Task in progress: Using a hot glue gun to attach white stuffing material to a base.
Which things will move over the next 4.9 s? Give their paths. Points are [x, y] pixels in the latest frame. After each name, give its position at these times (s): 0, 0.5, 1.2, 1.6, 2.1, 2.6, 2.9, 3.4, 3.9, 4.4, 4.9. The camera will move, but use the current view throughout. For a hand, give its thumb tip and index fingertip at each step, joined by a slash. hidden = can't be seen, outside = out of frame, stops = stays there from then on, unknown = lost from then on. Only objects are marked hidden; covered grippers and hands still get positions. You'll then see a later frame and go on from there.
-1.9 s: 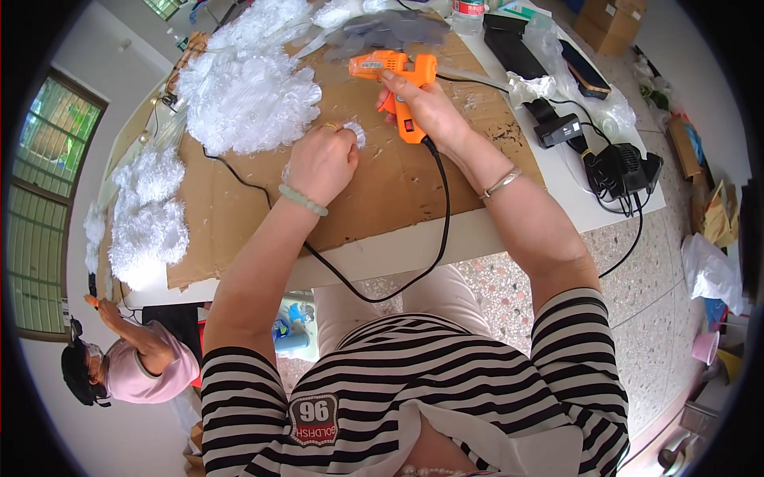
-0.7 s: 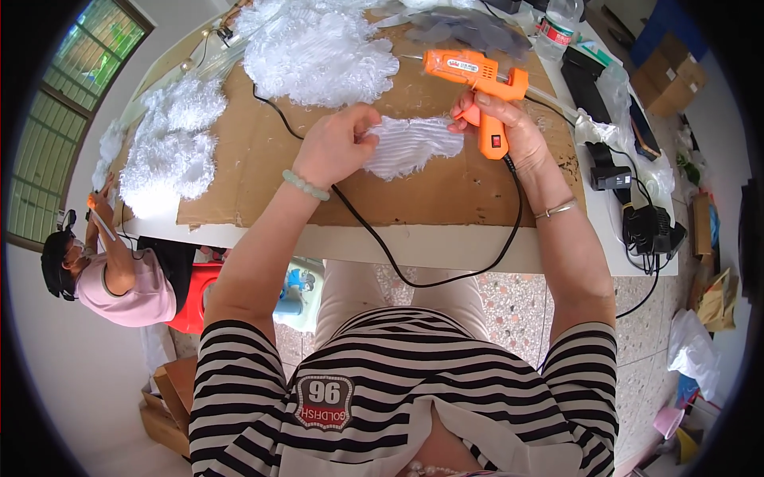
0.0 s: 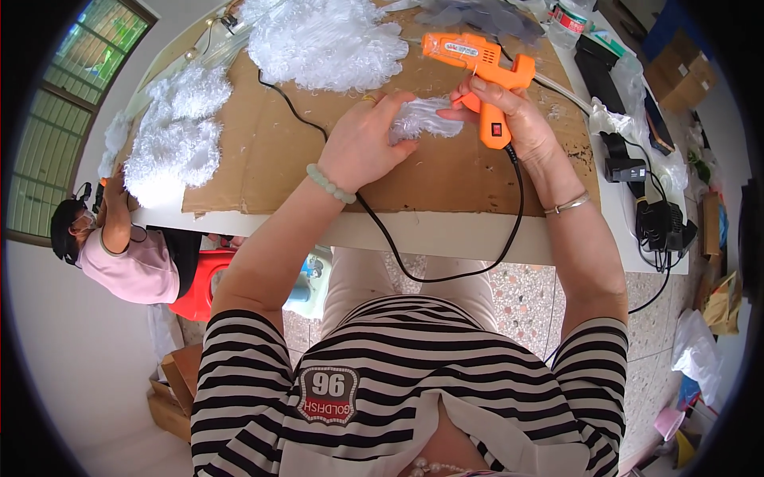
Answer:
orange hot glue gun: [487, 69] [495, 63] [525, 64] [524, 60] [520, 63] [527, 52] [523, 49] [514, 46] [538, 48] [532, 49] [561, 58]
clear plastic cutout: hidden hidden [436, 21] [447, 14] [446, 13] [463, 57] [471, 78] [469, 87] [501, 69] [480, 73] [479, 53]
left hand: [410, 145]/[413, 107] [407, 140]/[413, 125] [429, 33]/[415, 19] [443, 19]/[429, 11] [436, 13]/[441, 14] [442, 59]/[453, 49] [458, 77]/[472, 73] [459, 80]/[476, 80] [464, 70]/[498, 61] [455, 59]/[459, 58] [406, 15]/[400, 5]
right hand: [475, 82]/[462, 82] [483, 69]/[471, 70] [504, 61]/[502, 62] [503, 59]/[501, 61] [500, 64]/[496, 61] [511, 50]/[502, 47] [514, 48]/[498, 47] [520, 48]/[494, 50] [521, 57]/[512, 49] [508, 63]/[510, 55] [532, 57]/[539, 54]

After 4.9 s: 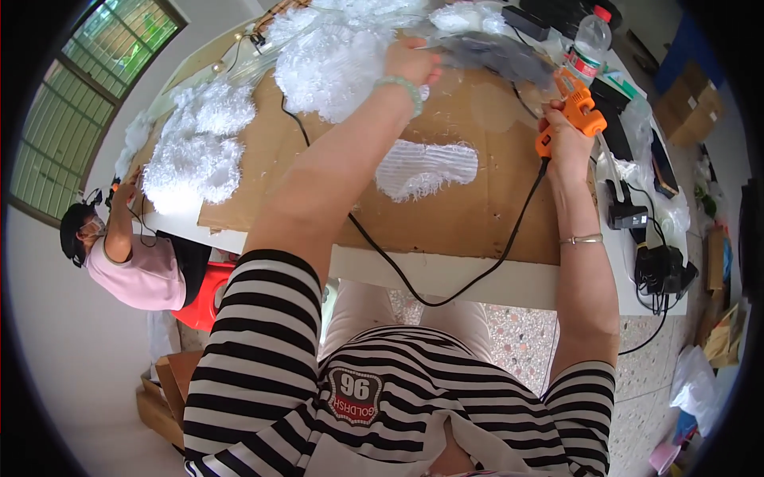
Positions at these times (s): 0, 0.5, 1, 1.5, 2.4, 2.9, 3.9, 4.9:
orange hot glue gun: [574, 107] [585, 109] [575, 109] [560, 106] [549, 108] [502, 117] [483, 129] [503, 119]
clear plastic cutout: [439, 52] [485, 55] [487, 105] [407, 146] [421, 149] [435, 162] [421, 169] [429, 165]
left hand: [431, 57]/[426, 45] [478, 57]/[473, 51] [486, 91]/[488, 90] [389, 122]/[400, 120] [405, 133]/[415, 131] [407, 143]/[412, 137] [393, 185]/[389, 172] [397, 202]/[414, 187]
right hand: [547, 105]/[554, 102] [558, 105]/[566, 100] [545, 106]/[551, 102] [534, 107]/[538, 104] [524, 113]/[525, 108] [480, 132]/[475, 124] [466, 145]/[459, 138] [487, 130]/[476, 125]

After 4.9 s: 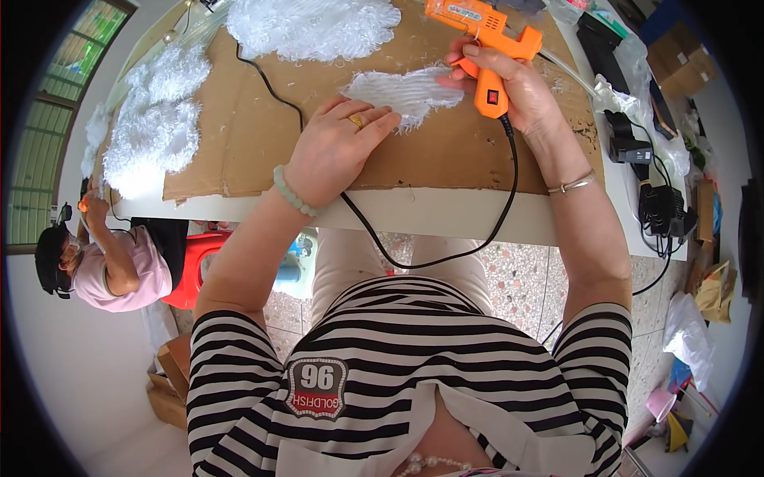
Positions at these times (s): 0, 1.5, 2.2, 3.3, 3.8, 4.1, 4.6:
orange hot glue gun: [489, 36] [463, 55] [491, 36] [473, 46] stops
left hand: [372, 134]/[391, 115] [355, 87]/[355, 76] [355, 79]/[357, 74] [366, 93]/[363, 82] [360, 87]/[358, 76] [364, 92]/[359, 79] [388, 131]/[392, 128]
right hand: [471, 47]/[457, 44] [444, 75]/[442, 64] [471, 46]/[462, 44] [456, 61]/[446, 54] unknown

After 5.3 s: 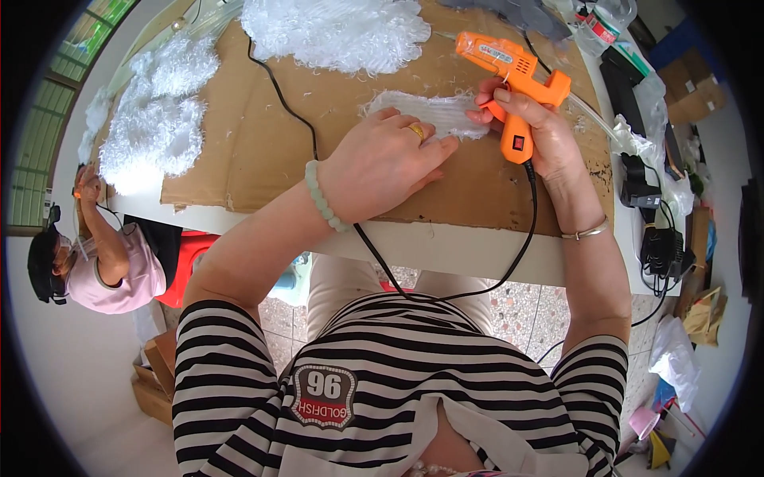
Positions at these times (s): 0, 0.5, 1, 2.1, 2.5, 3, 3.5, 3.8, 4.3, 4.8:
orange hot glue gun: [516, 74] [532, 59] [479, 36] [446, 41] [500, 21] [572, 120] [563, 130] [566, 130] [563, 132] [557, 134]
left hand: [435, 169]/[443, 144] [427, 171]/[448, 147] [436, 191]/[450, 154] [434, 198]/[449, 158] [433, 197]/[450, 157] [437, 187]/[445, 151] [433, 186]/[441, 149] [432, 184]/[438, 146] [425, 187]/[441, 150] [431, 184]/[435, 151]
right hand: [499, 92]/[486, 86] [526, 77]/[505, 69] [468, 54]/[454, 53] [431, 61]/[421, 59] [478, 38]/[457, 29] [562, 146]/[557, 136] [549, 155]/[552, 150] [551, 155]/[554, 147] [548, 160]/[553, 152] [540, 159]/[550, 150]

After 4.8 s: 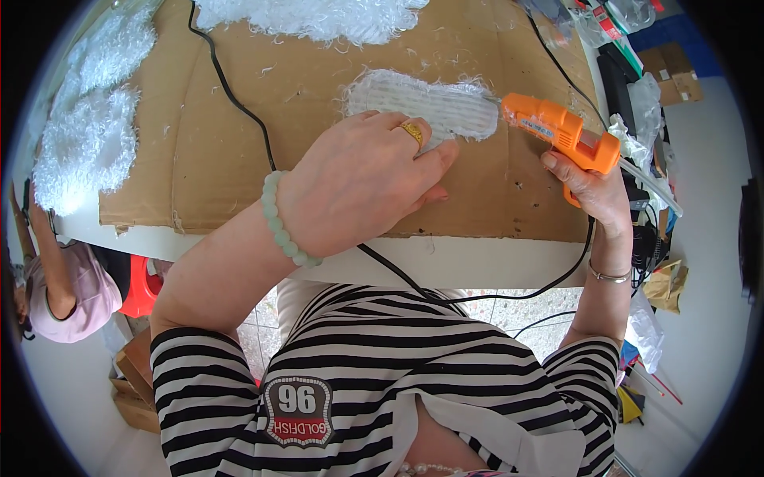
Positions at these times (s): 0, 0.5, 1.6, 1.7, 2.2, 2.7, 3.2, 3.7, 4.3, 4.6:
orange hot glue gun: [563, 134] [551, 128] [518, 104] [544, 107] [533, 114] [508, 99] [488, 89] [477, 90] [476, 85] [489, 84]
left hand: [430, 189]/[438, 150] [430, 189]/[435, 150] [416, 191]/[431, 155] [427, 187]/[424, 156] [419, 188]/[426, 155] [418, 194]/[429, 156] [420, 199]/[426, 159] [421, 200]/[431, 162] [422, 199]/[422, 170] [421, 199]/[421, 170]
right hand: [544, 159]/[551, 148] [532, 158]/[537, 137] [508, 139]/[516, 119] [527, 143]/[534, 126] [521, 147]/[527, 128] [499, 133]/[504, 111] [484, 121]/[491, 101] [478, 131]/[474, 103] [475, 124]/[475, 103] [482, 122]/[488, 104]

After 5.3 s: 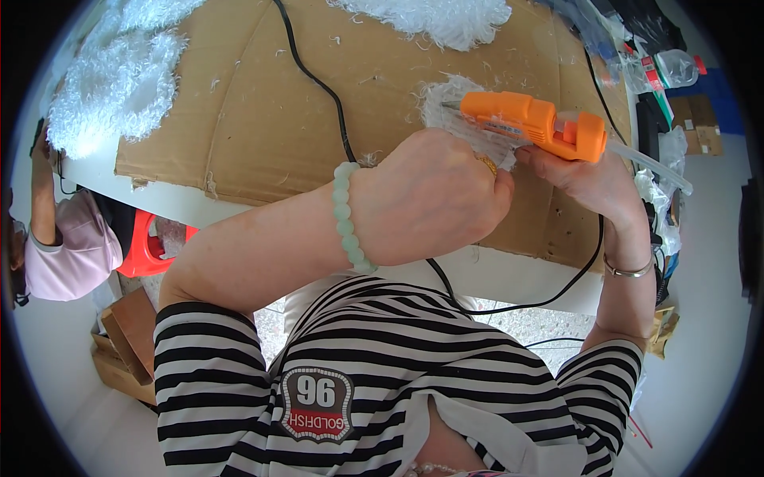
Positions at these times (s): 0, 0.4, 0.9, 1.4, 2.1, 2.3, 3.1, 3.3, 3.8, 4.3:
orange hot glue gun: [536, 120] [533, 123] [542, 119] [578, 138] [527, 111] [574, 126] stops
left hand: [471, 212]/[481, 182] [472, 211]/[477, 181] [470, 206]/[472, 181] [486, 198]/[472, 178] [482, 200]/[474, 179] [485, 199]/[475, 180] [445, 104]/[445, 86] [429, 63]/[424, 55] [447, 78]/[442, 76] [453, 73]/[446, 63]
right hand: [526, 157]/[532, 135] [526, 157]/[526, 135] [540, 154]/[539, 134] [563, 166]/[566, 146] [518, 149]/[522, 126] [556, 156]/[553, 142] [549, 132]/[538, 118] [548, 134]/[538, 120] [550, 129]/[539, 121] [553, 128]/[539, 121]

